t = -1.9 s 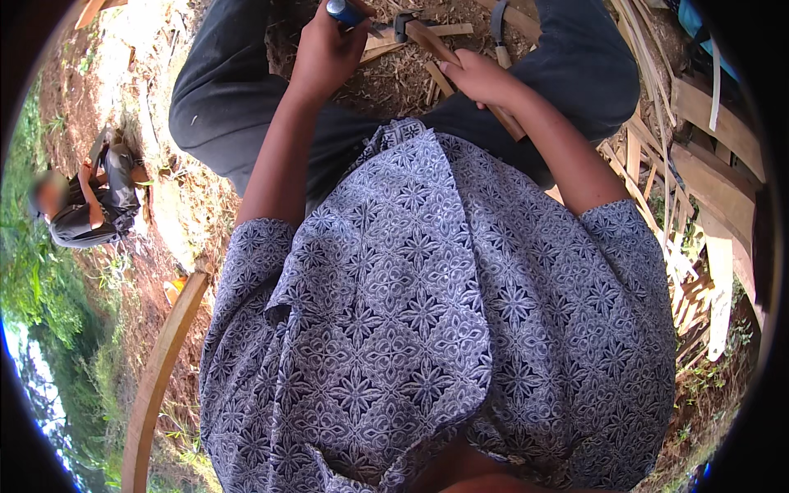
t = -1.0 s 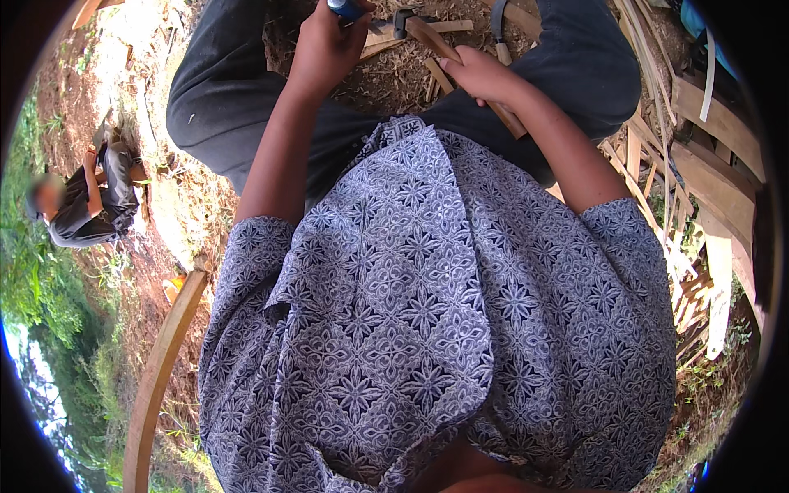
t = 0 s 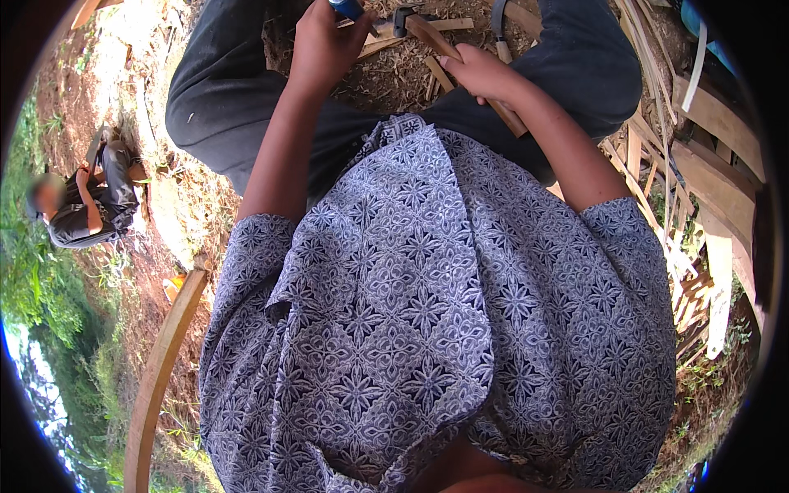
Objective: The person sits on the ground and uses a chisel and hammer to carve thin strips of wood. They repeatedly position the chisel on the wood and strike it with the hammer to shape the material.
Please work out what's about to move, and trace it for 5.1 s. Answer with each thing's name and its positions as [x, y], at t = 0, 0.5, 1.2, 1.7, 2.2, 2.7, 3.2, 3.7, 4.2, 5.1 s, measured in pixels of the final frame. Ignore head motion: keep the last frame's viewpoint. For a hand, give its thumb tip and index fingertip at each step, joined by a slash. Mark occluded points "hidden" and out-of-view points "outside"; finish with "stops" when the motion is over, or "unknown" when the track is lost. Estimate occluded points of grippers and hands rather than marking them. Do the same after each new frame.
blue-handled chisel: [354, 12] [354, 13] [357, 14] [354, 16] [358, 15] [371, 4] [401, 3] [397, 4] outside outside
claw hammer with wooden handle: [448, 52] [447, 52] [447, 52] [448, 52] [449, 52] [463, 22] [485, 3] outside [459, 47] [445, 52]
left hand: [369, 13]/[354, 3] [379, 17]/[357, 12] [377, 13]/[353, 11] [371, 17]/[357, 12] [372, 19]/[360, 13] [381, 15]/outside [409, 16]/outside [407, 17]/outside outside [384, 6]/outside
right hand: [439, 59]/[452, 63] [439, 59]/[451, 64] [439, 59]/[449, 64] [439, 58]/[450, 63] [440, 59]/[449, 60] [460, 30]/[460, 37] [492, 40]/[483, 31] [509, 12]/[498, 3] [455, 54]/[469, 59] [438, 60]/[452, 62]

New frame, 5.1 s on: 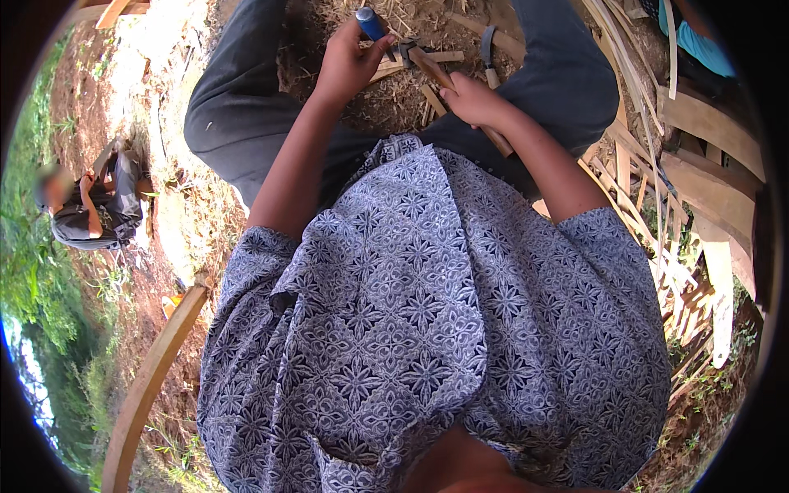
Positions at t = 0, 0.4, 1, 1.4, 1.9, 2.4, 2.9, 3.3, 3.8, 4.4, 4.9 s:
blue-handled chisel: [375, 32] [379, 34] [387, 34] [399, 30] [411, 31] [419, 41] [353, 31] [341, 41] [297, 38] [355, 34] [352, 36]
claw hammer with wooden handle: [445, 84] [445, 84] [445, 83] [508, 18] [606, 12] [473, 53] [475, 67] [429, 82] [432, 80] [440, 82] [440, 84]
left hand: [392, 40]/[381, 32] [395, 42]/[382, 33] [401, 44]/[389, 34] [411, 43]/[398, 30] [424, 46]/[415, 28] [428, 53]/[422, 35] [369, 41]/[354, 30] [357, 44]/[344, 38] [313, 28]/[302, 26] [374, 37]/[359, 34] [372, 37]/[355, 37]
right hand: [439, 91]/[451, 93] [439, 90]/[451, 93] [439, 90]/[449, 93] [509, 26]/[485, 25] [576, 32]/[537, 8] [485, 74]/[480, 66] [471, 71]/[466, 78] [422, 84]/[436, 91] [424, 84]/[435, 92] [436, 83]/[436, 92] [434, 83]/[432, 92]

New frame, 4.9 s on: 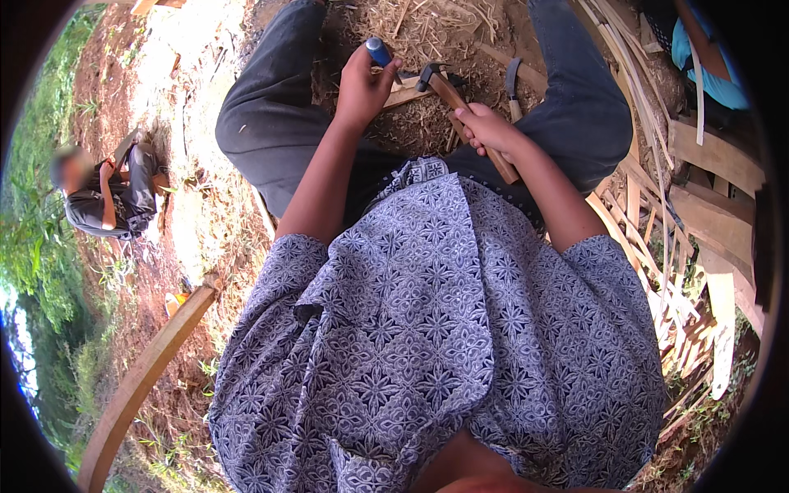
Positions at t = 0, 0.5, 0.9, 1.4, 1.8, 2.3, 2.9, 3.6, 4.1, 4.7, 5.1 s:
blue-handled chisel: [382, 58] [402, 53] [414, 55] [418, 56] [412, 60] [355, 41] [342, 52] [378, 61] [391, 63] [399, 63] [400, 65]
claw hammer with wooden handle: [462, 111] [474, 78] [468, 77] [555, 45] [492, 67] [465, 105] [462, 112] [459, 112] [462, 112] [464, 109] [479, 54]
left hand: [401, 61]/[385, 59] [417, 67]/[401, 53] [426, 64]/[415, 50] [431, 68]/[421, 52] [425, 72]/[416, 58] [368, 38]/[353, 41] [358, 53]/[345, 48] [396, 66]/[381, 62] [406, 69]/[395, 61] [412, 75]/[400, 62] [412, 76]/[400, 65]
right hand: [457, 110]/[453, 118] [473, 83]/[467, 85] [482, 101]/[477, 95] [523, 85]/[512, 73] [487, 81]/[485, 90] [459, 108]/[469, 115] [455, 114]/[465, 122] [453, 116]/[462, 123] [458, 117]/[466, 123] [458, 111]/[464, 119] [489, 65]/[477, 74]

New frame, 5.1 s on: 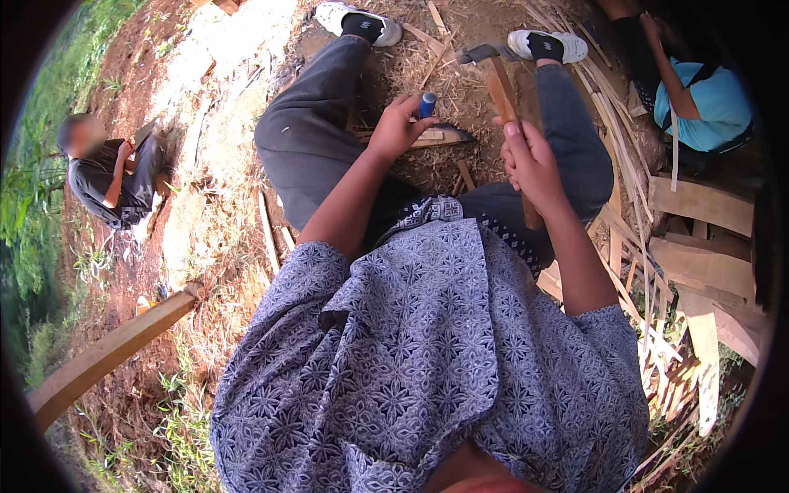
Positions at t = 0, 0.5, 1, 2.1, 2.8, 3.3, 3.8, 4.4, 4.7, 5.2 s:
blue-handled chisel: [425, 110] [438, 98] [444, 103] [421, 75] [448, 123] [471, 140] [463, 155] [471, 137] [487, 142] [487, 142]
claw hammer with wooden handle: [507, 113] [555, 83] [498, 118] [472, 154] [493, 146] [478, 154] stops
flat pale wood strip: [419, 137] [419, 137] [419, 137] [419, 137] [419, 137] [419, 137] [399, 123] [390, 124] [455, 118] [524, 139]
left hand: [435, 122]/[425, 110] [441, 118]/[433, 105] [441, 119]/[430, 107] [414, 91]/[407, 81] [436, 145]/[431, 133] [454, 165]/[450, 150] [415, 139]/[416, 130] [404, 137]/[407, 131] [434, 120]/[432, 115] [478, 99]/[472, 93]
right hand: [511, 124]/[498, 130] [513, 133]/[506, 122] [487, 142]/[486, 149] [468, 159]/[457, 169] [483, 138]/[477, 153] [473, 135]/[477, 136] [470, 142]/[475, 142] [450, 136]/[451, 135] [453, 126]/[451, 122] [480, 103]/[475, 102]

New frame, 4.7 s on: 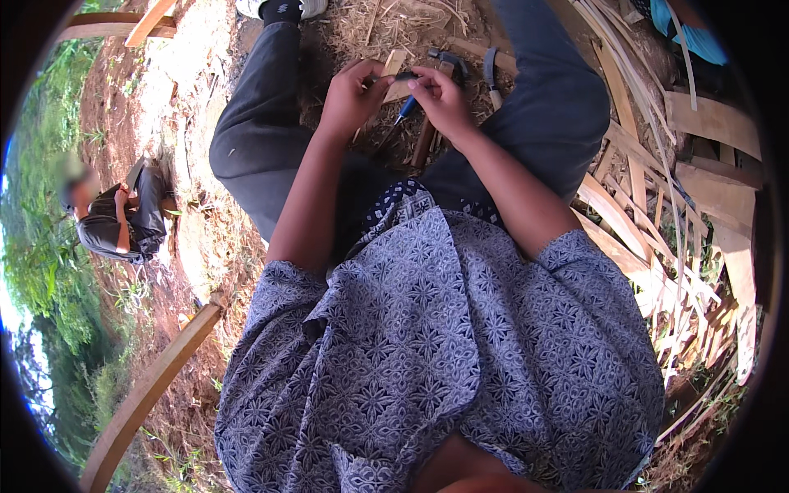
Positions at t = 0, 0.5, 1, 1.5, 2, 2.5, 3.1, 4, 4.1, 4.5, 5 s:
blue-handled chisel: [406, 111] [406, 111] [406, 111] [406, 111] [406, 111] [406, 111] [395, 99] [285, 49] [279, 56] [243, 95] [289, 96]
flat pale wood strip: [381, 84] [425, 100] [424, 106] [463, 74] [433, 62] [383, 80] [373, 96] [375, 95] [383, 95] stops
thin wood sliver: hidden hidden [411, 107] [319, 86] [312, 83] stops
left hand: [389, 81]/[386, 76] [414, 49]/[409, 44] [393, 51]/[391, 57] [308, 51]/[308, 44] [403, 99]/[404, 102] [366, 104]/[352, 97] [344, 107]/[342, 99] [375, 97]/[375, 75] [387, 84]/[381, 55] [385, 67]/[370, 53] [392, 70]/[373, 56]
right hand: [412, 81]/[412, 77] [419, 52]/[417, 52] [432, 50]/[427, 54] [505, 36]/[498, 37] [471, 46]/[462, 45] [434, 92]/[440, 92] [426, 95]/[436, 77] [410, 48]/[402, 23] [397, 49]/[388, 22] [435, 47]/[440, 35] [441, 72]/[450, 67]

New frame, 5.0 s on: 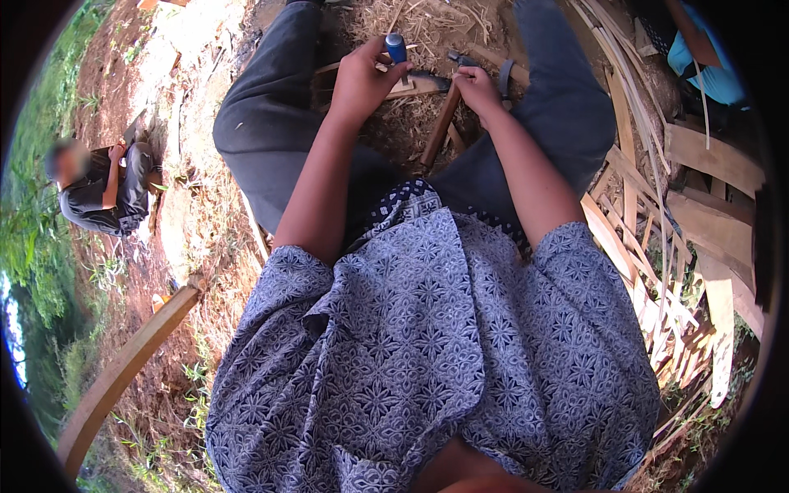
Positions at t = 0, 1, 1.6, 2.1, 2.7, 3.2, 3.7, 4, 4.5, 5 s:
blue-handled chisel: [398, 55] [409, 51] [414, 54] [412, 47] [413, 49] [386, 45] [343, 84] [337, 67] [315, 83] [316, 69]
claw hammer with wooden handle: [448, 108] [448, 108] [448, 108] [448, 108] [448, 106] [488, 77] [413, 69] [449, 81] [433, 114] [456, 113]
left hand: [411, 66]/[394, 50] [412, 68]/[397, 54] [414, 67]/[397, 56] [414, 68]/[398, 55] [414, 71]/[400, 58] [417, 61]/[403, 48] [424, 64]/[410, 52] [400, 52]/[389, 45] [354, 58]/[351, 66] [383, 49]/[368, 44]
right hand: [452, 76]/[459, 73] [448, 80]/[454, 75] [447, 79]/[453, 76] [447, 80]/[454, 76] [449, 87]/[464, 86] [475, 58]/[476, 52] [462, 44]/[459, 15] [475, 41]/[477, 37] [425, 95]/[427, 89] [446, 90]/[446, 91]

